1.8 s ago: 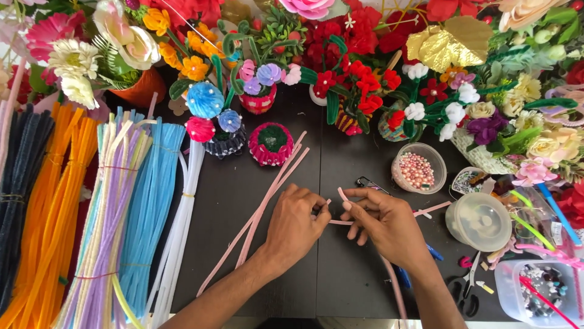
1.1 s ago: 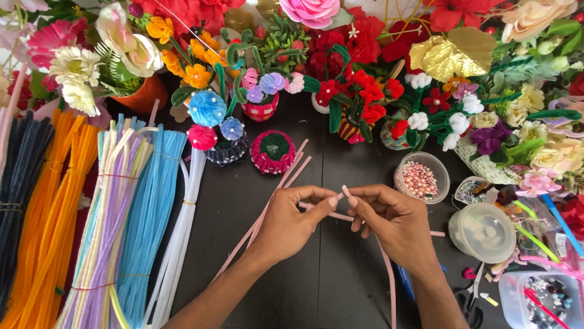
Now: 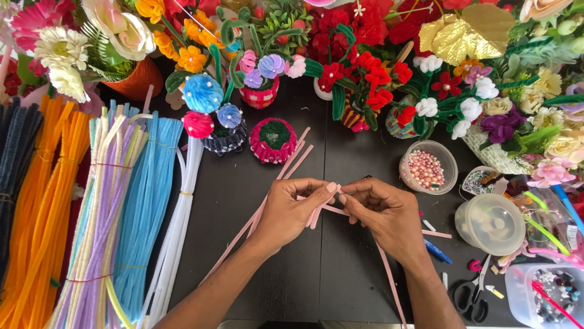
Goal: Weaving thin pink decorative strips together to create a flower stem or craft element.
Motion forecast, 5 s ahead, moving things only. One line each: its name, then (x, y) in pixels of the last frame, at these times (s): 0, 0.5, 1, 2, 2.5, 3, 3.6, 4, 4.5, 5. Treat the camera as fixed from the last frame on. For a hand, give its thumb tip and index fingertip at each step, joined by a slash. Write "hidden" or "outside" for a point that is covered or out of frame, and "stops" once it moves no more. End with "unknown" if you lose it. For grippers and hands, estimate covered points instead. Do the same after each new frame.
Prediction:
pink pipe cleaner stem with woven loops: (332, 209) (332, 209) (334, 213) (331, 215) (329, 214) (328, 214) (326, 215) (330, 214) (335, 220) (338, 225)
long pink pipe cleaner: (385, 260) (393, 261) (394, 263) (398, 268) (397, 283) (395, 291) (394, 282) (393, 277) (392, 270) (403, 263)
left hand: (335, 188)/(338, 190) (337, 189)/(341, 189) (338, 190)/(343, 189) (335, 193)/(341, 192) (334, 191)/(337, 192) (332, 186)/(337, 193) (331, 186)/(334, 196) (334, 194)/(337, 194) (336, 197)/(341, 201) (335, 206)/(340, 206)
right hand: (342, 199)/(340, 190) (345, 197)/(342, 188) (345, 199)/(344, 191) (344, 199)/(341, 195) (342, 197)/(339, 195) (340, 203)/(337, 192) (338, 208)/(336, 194) (341, 207)/(337, 196) (343, 205)/(338, 196) (346, 210)/(334, 203)

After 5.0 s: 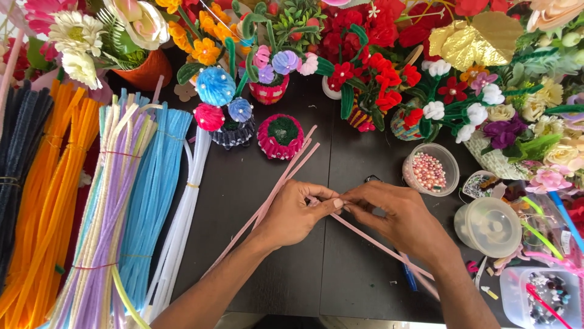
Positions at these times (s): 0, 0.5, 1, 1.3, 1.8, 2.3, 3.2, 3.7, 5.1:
pink pipe cleaner stem with woven loops: (343, 222) (343, 228) (341, 233) (339, 229) (338, 233) (333, 232) (324, 234) (329, 235) (341, 229)
long pink pipe cleaner: (407, 261) (402, 251) (421, 252) (423, 251) hidden hidden hidden hidden (370, 211)
left hand: (341, 204)/(346, 204) (340, 211)/(345, 212) (334, 217)/(338, 219) (333, 212)/(337, 213) (336, 211)/(338, 217) (332, 208)/(335, 213) (336, 216)/(333, 218) (335, 218)/(334, 222) (327, 230)/(332, 231)
right hand: (352, 208)/(340, 201) (350, 213)/(346, 210) (350, 214)/(349, 215) (347, 207)/(349, 210) (346, 209)/(347, 211) (346, 206)/(346, 208) (341, 215)/(343, 218) (345, 211)/(351, 217) (354, 217)/(362, 223)

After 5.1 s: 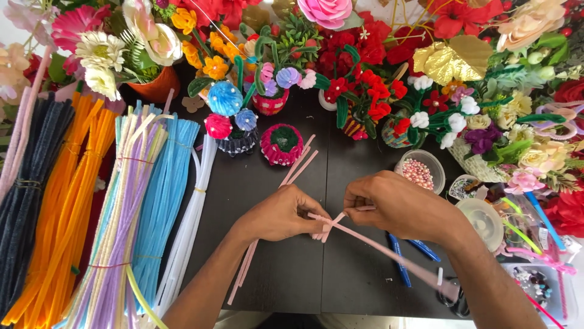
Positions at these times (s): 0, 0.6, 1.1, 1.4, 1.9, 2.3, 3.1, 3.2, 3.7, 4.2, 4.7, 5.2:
pink pipe cleaner stem with woven loops: (339, 227) (330, 213) (335, 198) (338, 197) (339, 193) (342, 192) (340, 183) (340, 183) (339, 183) (339, 185) (340, 190) (340, 190)
long pink pipe cleaner: (365, 208) (339, 209) (340, 208) (334, 224) (355, 253) (361, 261) (358, 256) (358, 256) (349, 243) (355, 253) (360, 264) (363, 265)
left hand: (327, 228)/(331, 228) (331, 217)/(335, 220) (333, 199)/(336, 210) (333, 199)/(336, 210) (335, 196)/(340, 204) (335, 196)/(342, 196) (337, 187)/(341, 197) (336, 188)/(341, 191) (335, 188)/(338, 184) (343, 194)/(340, 206) (343, 201)/(345, 199) (343, 201)/(345, 203)
right hand: (351, 215)/(359, 219) (346, 211)/(358, 212) (343, 226)/(346, 221) (337, 230)/(339, 229) (339, 216)/(339, 219) (340, 213)/(336, 216) (344, 209)/(334, 206) (343, 208)/(334, 205) (339, 205)/(333, 206) (342, 207)/(338, 209) (344, 218)/(343, 217) (343, 221)/(344, 219)

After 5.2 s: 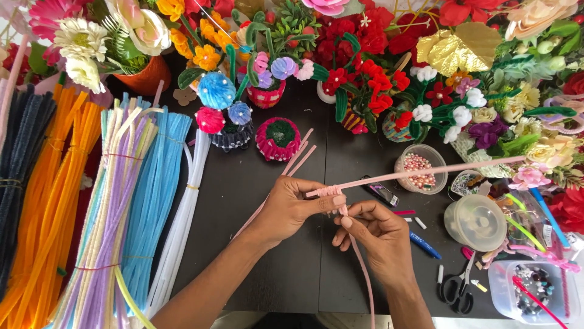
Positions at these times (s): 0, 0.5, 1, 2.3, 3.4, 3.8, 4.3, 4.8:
pink pipe cleaner stem with woven loops: (339, 187) (338, 189) (340, 194) (345, 226) (343, 212) (347, 210) (348, 215) (349, 219)
long pink pipe cleaner: (363, 265) (381, 276) (348, 224) hidden (384, 185) (387, 170) (397, 176) (405, 177)
left hand: (343, 199)/(345, 201) (343, 201)/(342, 209) (345, 205)/(344, 215) (350, 245)/(349, 237) (344, 227)/(357, 213) (349, 223)/(361, 212) (349, 225)/(361, 212) (352, 231)/(364, 220)
right hand: (343, 219)/(344, 217) (343, 222)/(345, 220) (351, 223)/(348, 219) (353, 226)/(356, 227) (411, 173)/(418, 156) (365, 237)/(358, 232) (348, 232)/(342, 236) (352, 238)/(345, 238)

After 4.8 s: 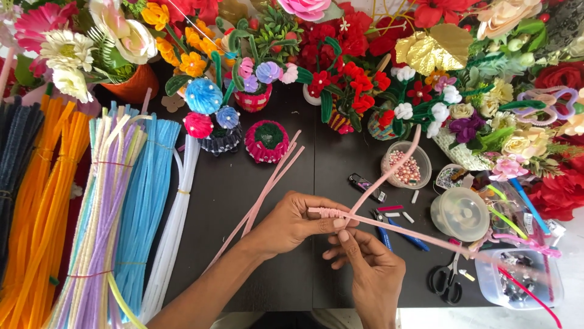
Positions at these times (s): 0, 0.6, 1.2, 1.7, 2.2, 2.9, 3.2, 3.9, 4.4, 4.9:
pink pipe cleaner stem with woven loops: (339, 214) (344, 216) (340, 235) (333, 187) (337, 167) (332, 163) (335, 170) (337, 172) stops
long pink pipe cleaner: (391, 172) (403, 177) (449, 214) (358, 101) (347, 81) (341, 87) (378, 98) (351, 98) (345, 99) (344, 100)
left hand: (343, 226)/(354, 214) (348, 227)/(357, 220) (345, 252)/(357, 244) (346, 205)/(354, 194) (352, 181)/(357, 170) (340, 173)/(349, 161) (342, 176)/(352, 169) (341, 175)/(354, 173) (341, 179)/(345, 179) (341, 176)/(345, 182)
right hand: (343, 233)/(337, 234) (344, 237)/(341, 236) (335, 278)/(340, 258) (347, 257)/(347, 270) (365, 222)/(366, 218) (343, 185)/(338, 190) (340, 192)/(338, 196) (346, 190)/(342, 183) (347, 191)/(345, 186) (347, 188)/(349, 188)

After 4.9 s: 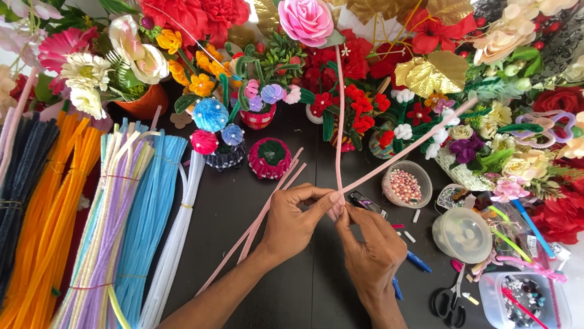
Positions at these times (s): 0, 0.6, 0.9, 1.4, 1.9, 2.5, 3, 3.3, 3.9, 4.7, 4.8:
pink pipe cleaner stem with woven loops: (339, 194) (344, 200) (343, 203) (340, 207) (331, 196) (333, 199) (333, 201) (337, 212) (344, 221) (335, 211) (336, 210)
long pink pipe cleaner: (342, 123) (349, 126) (355, 128) (360, 131) (347, 124) (347, 123) (350, 125) (359, 133) (355, 209) (364, 206) (368, 207)
left hand: (339, 197)/(343, 202) (342, 202)/(346, 203) (349, 216)/(352, 210) (347, 214)/(351, 215) (339, 205)/(345, 201) (340, 205)/(347, 204) (341, 209)/(345, 208) (345, 219)/(343, 230) (347, 231)/(353, 231) (344, 217)/(353, 210) (345, 217)/(353, 211)
right hand: (346, 208)/(347, 208) (346, 221)/(341, 212) (350, 222)/(346, 214) (343, 229)/(344, 221) (342, 223)/(339, 221) (338, 217)/(336, 225) (338, 227)/(335, 230) (367, 217)/(358, 197) (368, 201)/(375, 215) (353, 220)/(350, 201) (353, 221)/(352, 202)

